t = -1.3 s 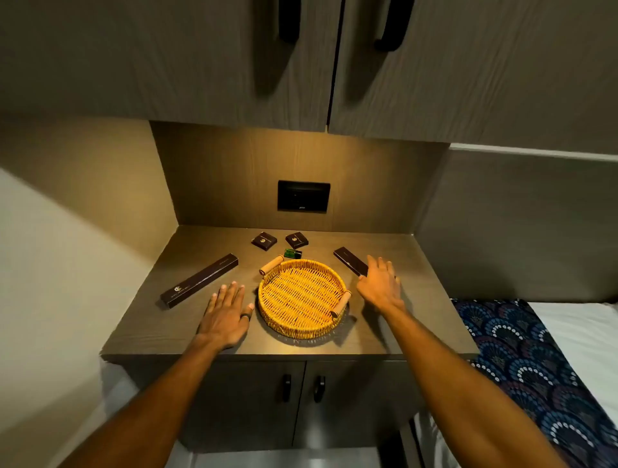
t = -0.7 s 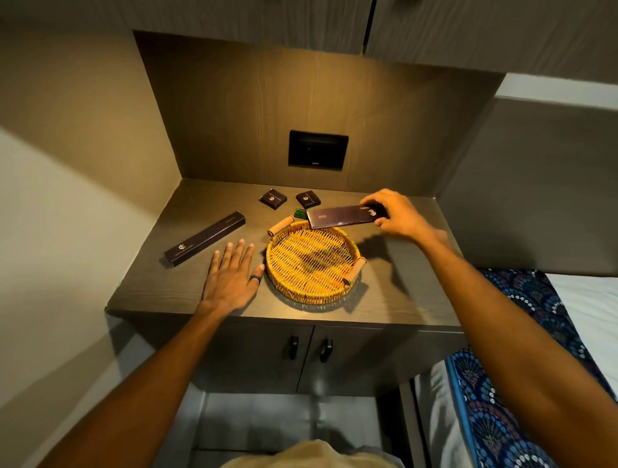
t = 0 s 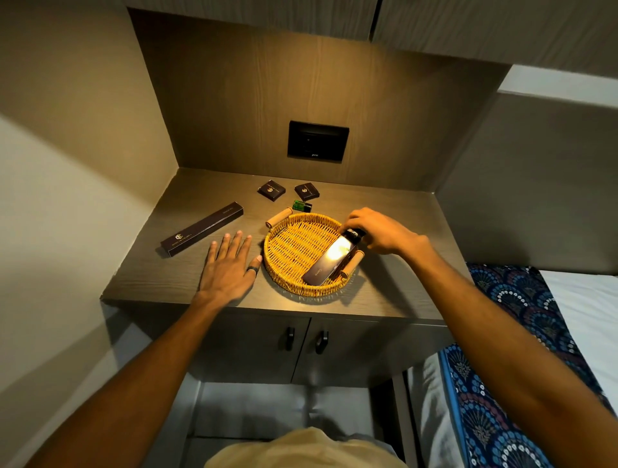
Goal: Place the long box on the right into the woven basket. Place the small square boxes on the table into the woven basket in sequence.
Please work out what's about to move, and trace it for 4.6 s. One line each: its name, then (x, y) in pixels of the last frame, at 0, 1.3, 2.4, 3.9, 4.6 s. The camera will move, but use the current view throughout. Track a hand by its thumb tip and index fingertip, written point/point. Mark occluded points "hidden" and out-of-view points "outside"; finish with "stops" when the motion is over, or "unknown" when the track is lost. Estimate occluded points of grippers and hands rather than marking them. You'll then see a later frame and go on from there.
wide flat long brown box: (333, 258) (287, 228) stops
small square brown box: (307, 191) hidden (289, 235) (277, 250) (277, 250)
small square brown box: (271, 190) (271, 190) (271, 190) (271, 190) (273, 174)
right hand: (361, 246)/(343, 231) (293, 189)/(301, 191) (302, 247)/(286, 224) (277, 182)/(278, 167) (281, 197)/(272, 170)

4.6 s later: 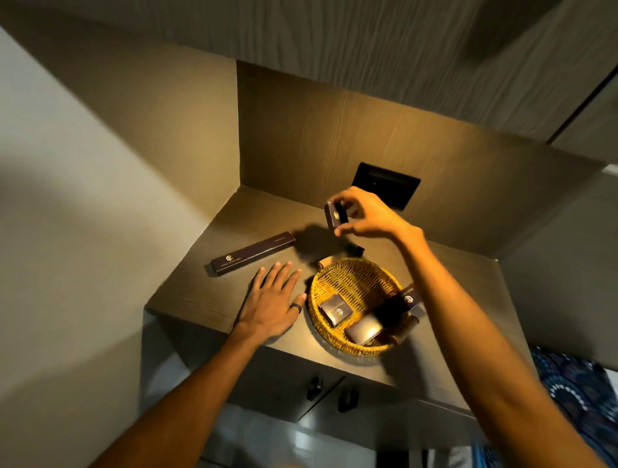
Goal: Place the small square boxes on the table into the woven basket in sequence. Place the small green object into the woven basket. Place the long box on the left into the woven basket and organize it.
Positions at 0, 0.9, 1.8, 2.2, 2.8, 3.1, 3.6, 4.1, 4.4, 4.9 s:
small square brown box: (336, 215) (353, 295) stops
small green bottle with black cap: (354, 250) (354, 250) (353, 247) (360, 235) (373, 278) (375, 282) (379, 289) stops
narrow long brown box: (253, 253) (253, 253) (253, 253) (253, 253) (253, 253) (253, 253) (248, 254) (341, 247) (352, 269) (344, 272)
left hand: (303, 293)/(297, 266) (302, 294)/(297, 266) (302, 292)/(297, 265) (302, 292)/(298, 266) (298, 293)/(293, 266) (293, 280)/(289, 253) (302, 296)/(295, 267) stops
right hand: (340, 241)/(335, 211) (363, 310)/(339, 283) (354, 240)/(358, 238) (365, 238)/(366, 234) (379, 287)/(366, 274) (363, 270)/(356, 236) (275, 256)/(268, 240) (378, 237)/(359, 222) (383, 261)/(366, 246) (373, 260)/(359, 246)

